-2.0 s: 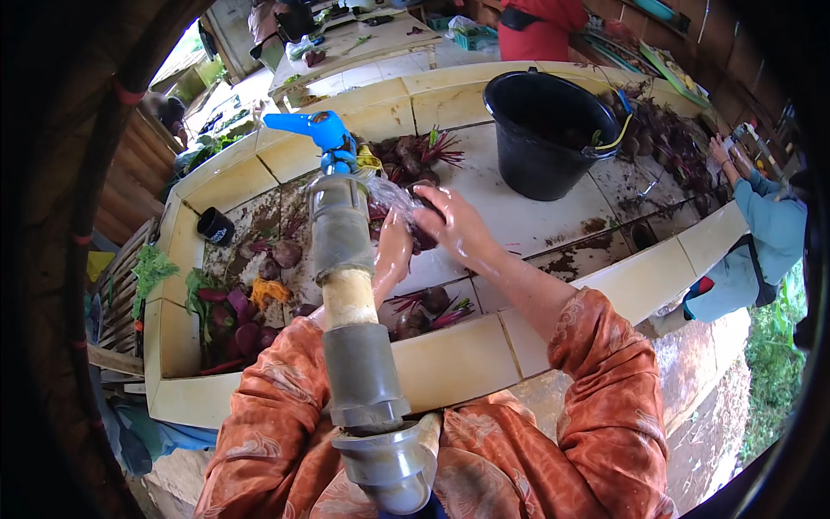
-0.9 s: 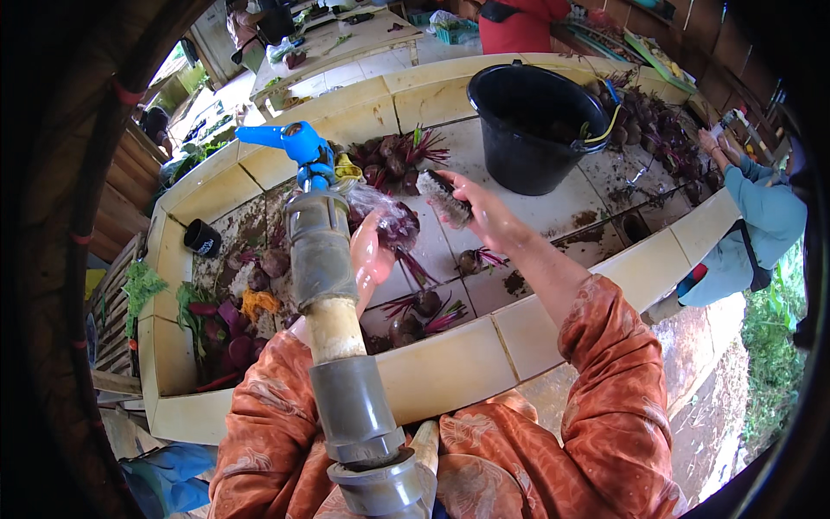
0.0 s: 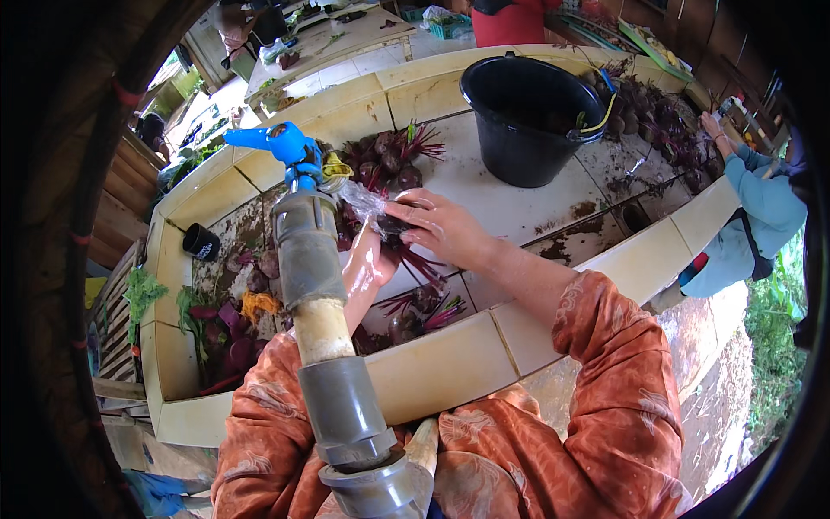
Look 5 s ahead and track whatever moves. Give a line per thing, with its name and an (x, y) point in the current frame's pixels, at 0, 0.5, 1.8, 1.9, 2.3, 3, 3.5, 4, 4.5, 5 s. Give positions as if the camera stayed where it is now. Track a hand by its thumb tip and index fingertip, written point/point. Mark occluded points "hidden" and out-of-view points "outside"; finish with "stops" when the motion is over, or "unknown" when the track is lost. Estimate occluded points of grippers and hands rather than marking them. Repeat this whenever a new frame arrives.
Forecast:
scrubbing brush: (396, 223) (427, 210) (424, 219) (422, 217) (407, 217) (443, 199) (426, 198) (558, 58) (454, 198) (430, 213)
beetroot with long red stalks: (392, 240) (391, 229) (395, 232) (396, 232) (405, 240) (413, 234) (414, 225) (544, 106) hidden hidden
small beetroot with thin stalks: (469, 256) (469, 256) (469, 256) (469, 256) (469, 256) (469, 256) (469, 256) (469, 257) (413, 242) (421, 243)
left hand: (375, 201)/(392, 203) (380, 206)/(396, 212) (377, 205)/(389, 207) (377, 204)/(390, 206) (390, 206)/(411, 211) (400, 211)/(409, 214) (394, 204)/(410, 201) (467, 270)/(473, 239) (407, 218)/(420, 225) (404, 208)/(427, 225)
right hand: (409, 240)/(389, 208) (427, 232)/(402, 204) (424, 211)/(414, 202) (424, 209)/(416, 198) (414, 238)/(396, 203) (441, 185)/(432, 178) (408, 230)/(427, 182) (530, 65)/(543, 53) (438, 203)/(440, 198) (416, 236)/(417, 203)

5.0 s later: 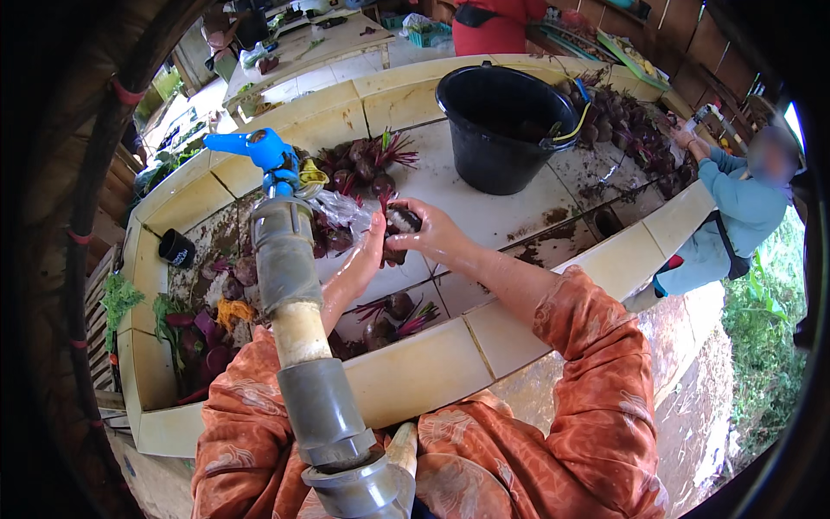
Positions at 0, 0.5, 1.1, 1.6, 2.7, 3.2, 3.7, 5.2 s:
scrubbing brush: (403, 219) (423, 204) (424, 202) (373, 248) (376, 256) (390, 247) (371, 254) (425, 199)
small beetroot with thin stalks: (394, 249) (377, 238) (383, 247) (367, 261) (371, 272) (372, 253) hidden (386, 241)
left hand: (378, 215)/(400, 232) (374, 215)/(380, 222) (378, 225)/(392, 234) (363, 231)/(382, 229) (375, 224)/(392, 246) (371, 222)/(392, 241) (370, 220)/(385, 232) (379, 217)/(398, 234)
right hand: (390, 243)/(390, 210) (411, 228)/(410, 199) (409, 219)/(413, 188) (381, 254)/(371, 221) (405, 265)/(375, 247) (415, 253)/(384, 243) (389, 255)/(368, 232) (416, 215)/(404, 191)

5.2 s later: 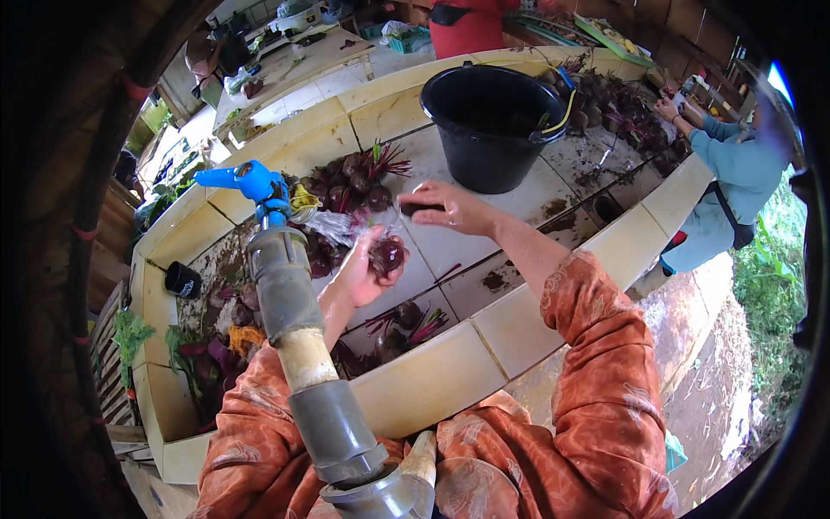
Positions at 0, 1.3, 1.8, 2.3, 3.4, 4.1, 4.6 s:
scrubbing brush: (421, 208) (379, 257) (418, 216) (372, 265) (371, 269) (398, 219) (361, 280)
small beetroot with thin stalks: (386, 254) (378, 271) (370, 248) (369, 277) hidden (379, 256) hidden
left hand: (377, 230)/(399, 245) (375, 236)/(392, 242) (361, 227)/(385, 239) (372, 236)/(386, 244) (400, 261)/(399, 247) (371, 229)/(390, 241) (364, 229)/(379, 233)
right hand: (414, 224)/(399, 202) (393, 276)/(368, 259) (409, 233)/(391, 210) (391, 283)/(362, 276) (391, 272)/(366, 262) (399, 243)/(377, 218) (383, 276)/(359, 263)

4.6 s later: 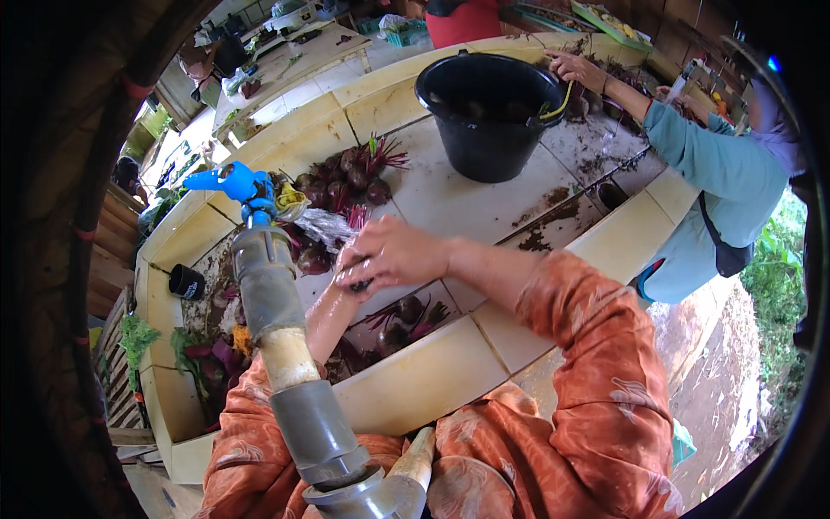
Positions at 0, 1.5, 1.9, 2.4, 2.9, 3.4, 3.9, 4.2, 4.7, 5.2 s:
scrubbing brush: (359, 276) (417, 138) (521, 27) (367, 242) (382, 226) (394, 213) (400, 201) (405, 192) (365, 237) (368, 230)
round beetroot with short stalks: (410, 309) (410, 309) (412, 312) (371, 259) (385, 253) (382, 250) hidden hidden hidden (386, 246)
left hand: (363, 224)/(378, 228) (361, 241)/(369, 242) (418, 324)/(415, 300) (366, 232)/(379, 236) (370, 230)/(388, 236) (372, 229)/(384, 227) (388, 229)/(400, 227) (387, 232)/(395, 219) (405, 253)/(392, 221) (403, 259)/(391, 229)
right hand: (381, 272)/(357, 259) (423, 179)/(413, 141) (501, 47)/(512, 29) (368, 235)/(367, 199) (382, 214)/(383, 217) (381, 226)/(384, 204) (388, 241)/(383, 204) (390, 217)/(386, 180) (378, 231)/(368, 207) (382, 220)/(377, 207)

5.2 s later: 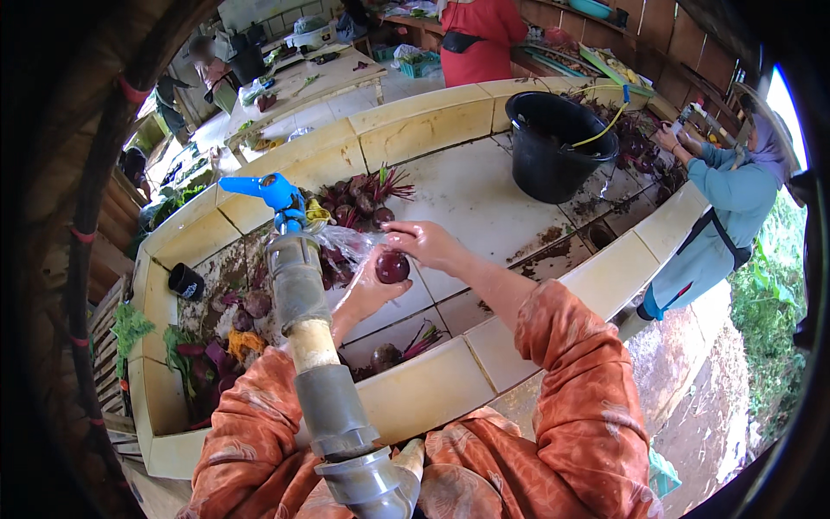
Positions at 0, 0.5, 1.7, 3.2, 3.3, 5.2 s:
scrubbing brush: (373, 253) (376, 247) (426, 240) (415, 245) hidden (391, 301)
round beetroot with short stalks: (392, 267) hidden (390, 262) hidden hidden (360, 291)
left hand: (403, 283)/(394, 254) (399, 275)/(391, 252) (413, 286)/(408, 245) (397, 261)/(402, 255) (400, 264)/(403, 254) (384, 302)/(380, 283)
right hand: (388, 244)/(383, 232) (374, 255)/(371, 236) (412, 222)/(405, 225) (405, 259)/(407, 241) (407, 270)/(400, 252) unknown

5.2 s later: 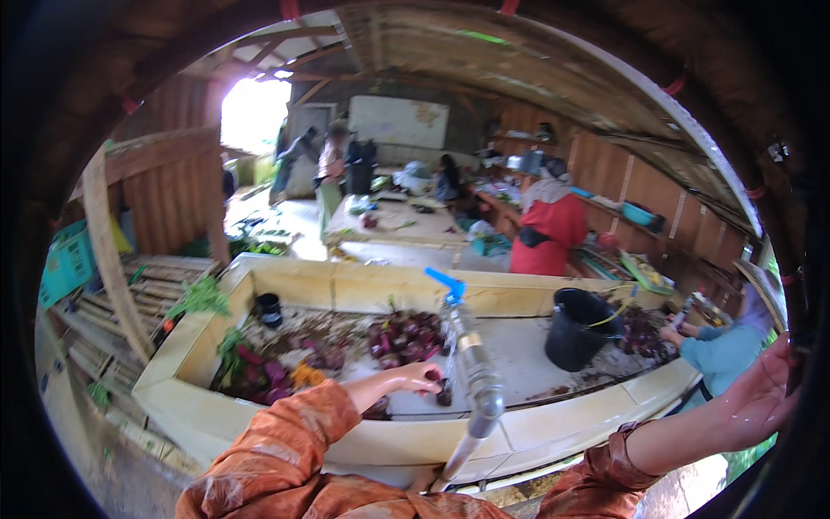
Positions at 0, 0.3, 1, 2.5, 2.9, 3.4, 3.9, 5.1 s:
round beetroot with short stalks: (432, 376) (433, 373) (435, 365) (441, 377) (449, 385) (444, 388) (444, 375) (445, 368)
left hand: (440, 392)/(440, 382) (444, 371)/(446, 370) (437, 362)/(445, 358) (450, 382)/(436, 371) (456, 371)/(457, 377) (445, 375)/(443, 370) (456, 384)/(445, 362) (457, 383)/(441, 363)

